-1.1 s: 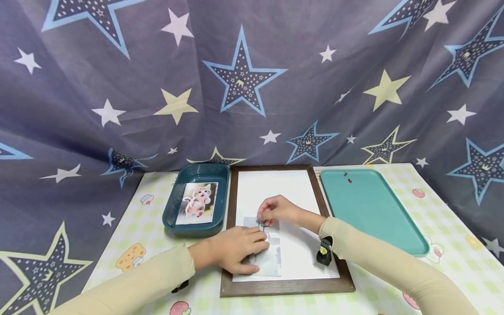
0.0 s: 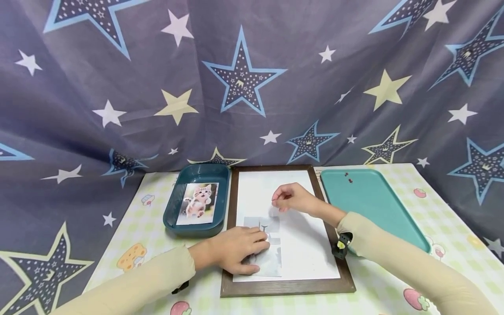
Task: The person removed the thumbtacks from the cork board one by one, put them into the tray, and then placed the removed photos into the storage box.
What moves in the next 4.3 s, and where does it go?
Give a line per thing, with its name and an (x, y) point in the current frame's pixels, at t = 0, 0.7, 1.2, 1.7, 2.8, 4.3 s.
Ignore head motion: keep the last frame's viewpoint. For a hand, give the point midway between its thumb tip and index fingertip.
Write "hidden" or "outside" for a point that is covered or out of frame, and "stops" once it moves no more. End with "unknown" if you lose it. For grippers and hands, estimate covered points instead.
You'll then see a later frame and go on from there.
right hand: (267, 202) (292, 180) (313, 162) (323, 160) (331, 164) (333, 173)

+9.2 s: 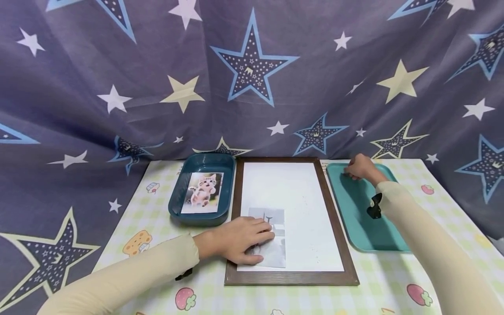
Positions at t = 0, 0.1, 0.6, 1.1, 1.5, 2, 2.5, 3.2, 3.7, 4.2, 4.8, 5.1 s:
right hand: (339, 171) (338, 169) (317, 165) (290, 186) (281, 194) (277, 198) (274, 202) (273, 208) (273, 214) stops

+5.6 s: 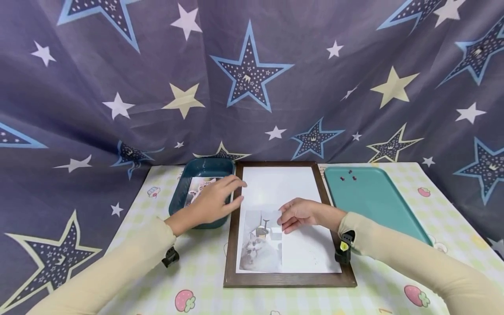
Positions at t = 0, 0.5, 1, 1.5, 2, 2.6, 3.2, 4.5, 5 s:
left hand: (240, 191) (200, 168) (175, 166) (173, 174) (177, 177) stops

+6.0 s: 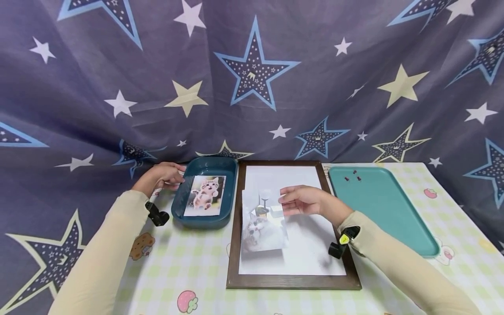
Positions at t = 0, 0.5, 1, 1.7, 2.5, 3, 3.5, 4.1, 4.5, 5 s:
pale gray cat photo: (263, 220) (259, 207) (253, 194) (247, 181) (238, 171) (234, 170) (228, 173) (225, 176) (223, 179) (220, 182)
right hand: (272, 197) (269, 186) (266, 176) (260, 165) (253, 158) (249, 155) (240, 156) (233, 158) (229, 162) (227, 166)

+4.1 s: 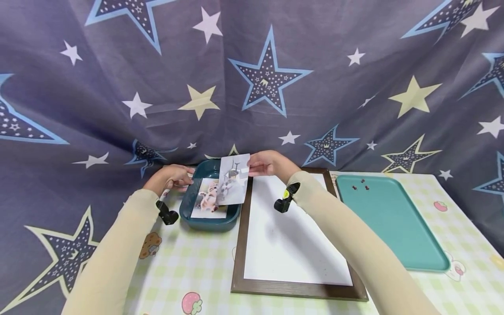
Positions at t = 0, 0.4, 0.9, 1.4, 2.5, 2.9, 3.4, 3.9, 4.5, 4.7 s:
pale gray cat photo: (233, 179) (231, 182) (228, 185) (226, 187) (215, 190) (213, 192) (210, 194) stops
right hand: (242, 162) (237, 166) (236, 169) (231, 172) (222, 176) (221, 176) (217, 178) stops

